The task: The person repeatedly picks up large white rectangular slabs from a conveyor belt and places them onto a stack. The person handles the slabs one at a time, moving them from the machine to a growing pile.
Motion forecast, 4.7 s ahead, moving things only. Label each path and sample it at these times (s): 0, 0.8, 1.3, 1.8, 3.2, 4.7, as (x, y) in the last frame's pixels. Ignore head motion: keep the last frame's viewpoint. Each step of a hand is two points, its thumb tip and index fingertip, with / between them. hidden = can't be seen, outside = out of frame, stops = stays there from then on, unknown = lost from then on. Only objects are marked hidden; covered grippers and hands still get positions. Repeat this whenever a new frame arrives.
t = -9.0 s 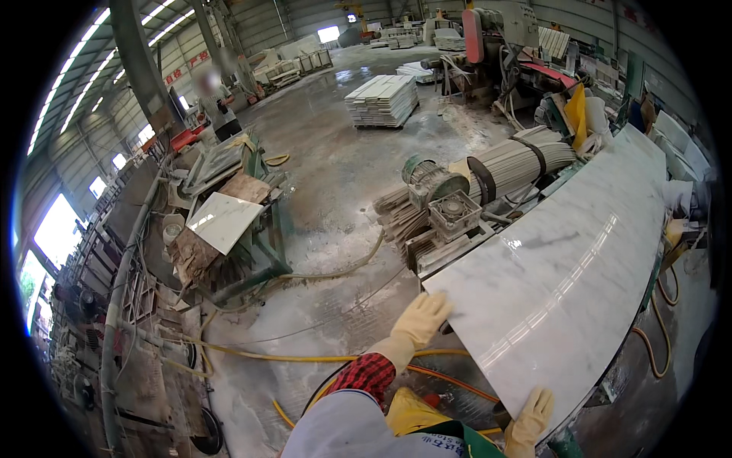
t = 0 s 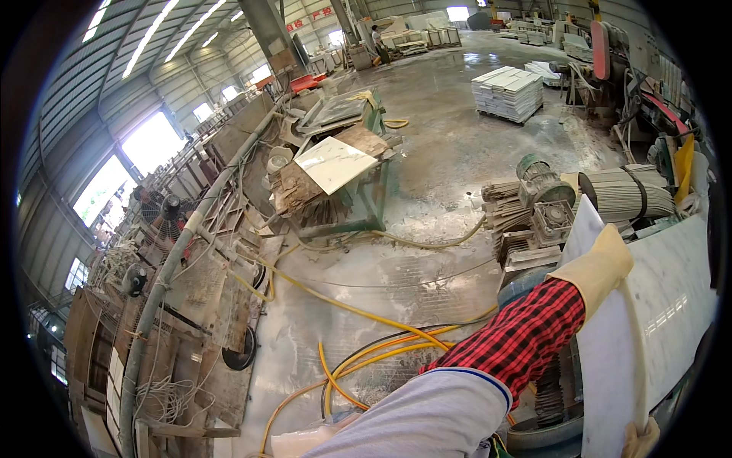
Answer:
white marble slab: (606, 332) (605, 333) (603, 337) (573, 351) (523, 387) (517, 418)
left hand: (618, 256)/(619, 253) (607, 272)/(608, 268) (604, 275)/(606, 270) (547, 280)/(553, 283) (524, 346)/(550, 347) (567, 356)/(563, 347)
right hand: (633, 427)/(644, 423) (629, 428)/(642, 425) (626, 430)/(639, 429) (579, 453)/(586, 450) (473, 422)/(469, 416) (458, 425)/(472, 419)

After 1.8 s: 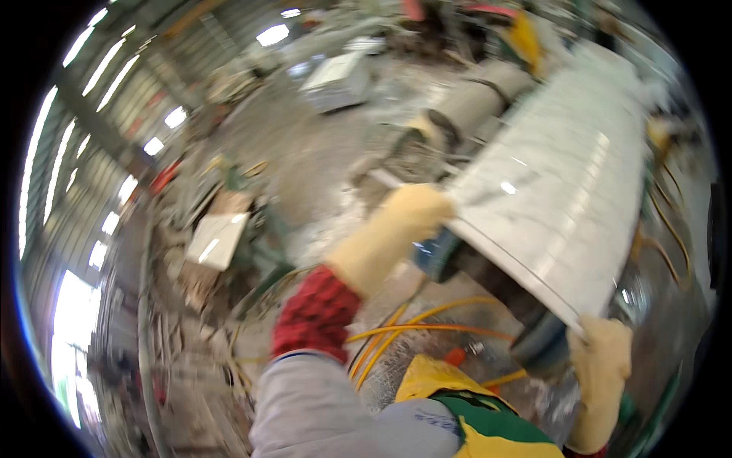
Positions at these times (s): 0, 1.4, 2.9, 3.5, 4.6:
white marble slab: (503, 259) (492, 315) (510, 342) outside outside
left hand: (440, 216)/(448, 215) (464, 282)/(488, 268) (513, 265)/(506, 260) (662, 396)/(649, 391) outside
right hand: (584, 335)/(589, 329) (471, 371)/(466, 367) (463, 381)/(471, 368) unknown

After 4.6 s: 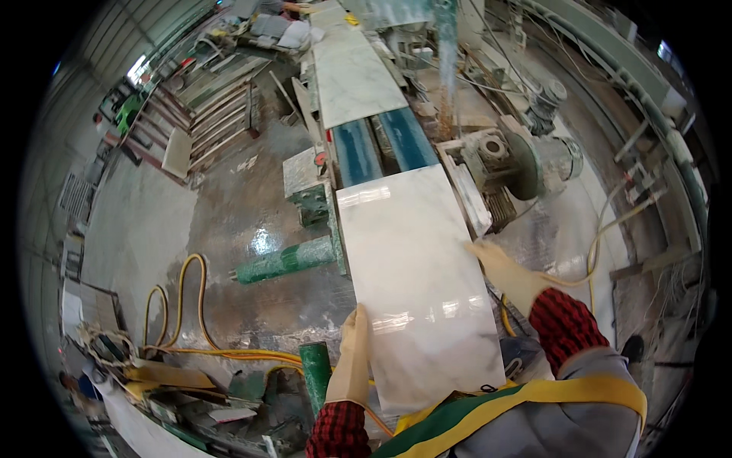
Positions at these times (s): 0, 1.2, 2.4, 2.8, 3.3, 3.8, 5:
white marble slab: (414, 281) (382, 180) (369, 154) (363, 141) (361, 153) (348, 145) (361, 137)
left hand: (358, 306)/(365, 310) (361, 298)/(362, 305) (353, 276)/(361, 282) (357, 265)/(367, 271) (359, 258)/(364, 264) (341, 280)/(347, 284) (379, 247)/(373, 220)
right hand: (465, 261)/(466, 251) (467, 278)/(464, 284) (456, 245)/(458, 255) (456, 242)/(460, 254) (454, 238)/(456, 246) (417, 240)/(409, 219) (425, 242)/(418, 219)

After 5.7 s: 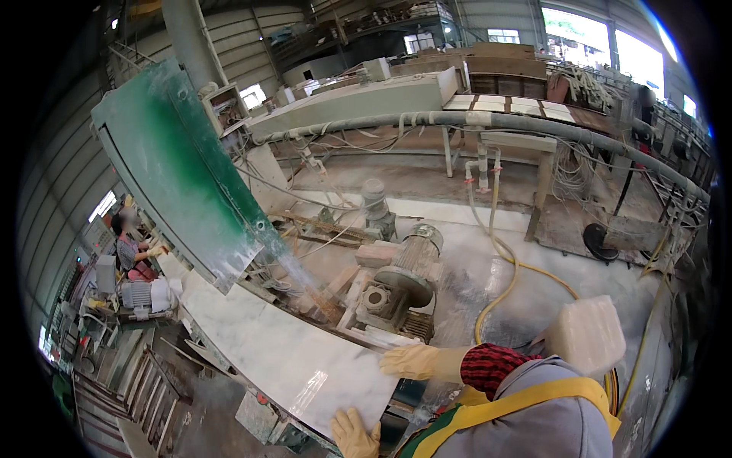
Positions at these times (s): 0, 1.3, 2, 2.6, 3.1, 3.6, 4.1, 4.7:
white marble slab: (328, 381) (321, 390) (309, 377) (295, 371) stops
left hand: (378, 425)/(351, 409) outside unknown
right hand: (398, 375)/(385, 372) (346, 430)/(326, 424) (351, 390)/(335, 391) outside unknown

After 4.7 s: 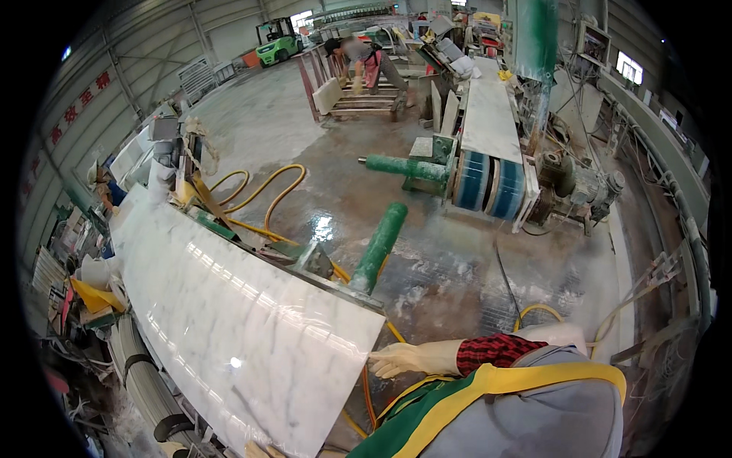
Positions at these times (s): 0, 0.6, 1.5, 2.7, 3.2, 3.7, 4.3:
white marble slab with dark vein: (295, 372) (290, 374) (294, 377) (306, 362) (328, 315) (418, 172) (490, 184)
left hand: (274, 443)/(254, 437) (258, 445)/(242, 442) outside (241, 393)/(233, 394) (231, 365)/(230, 379) (329, 209)/(326, 236) (432, 212)/(428, 233)
right hand: (370, 352)/(374, 361) (367, 348)/(368, 359) (360, 366)/(368, 374) (361, 372)/(358, 380) (386, 337)/(383, 335) (458, 183)/(455, 182) (506, 180)/(510, 182)

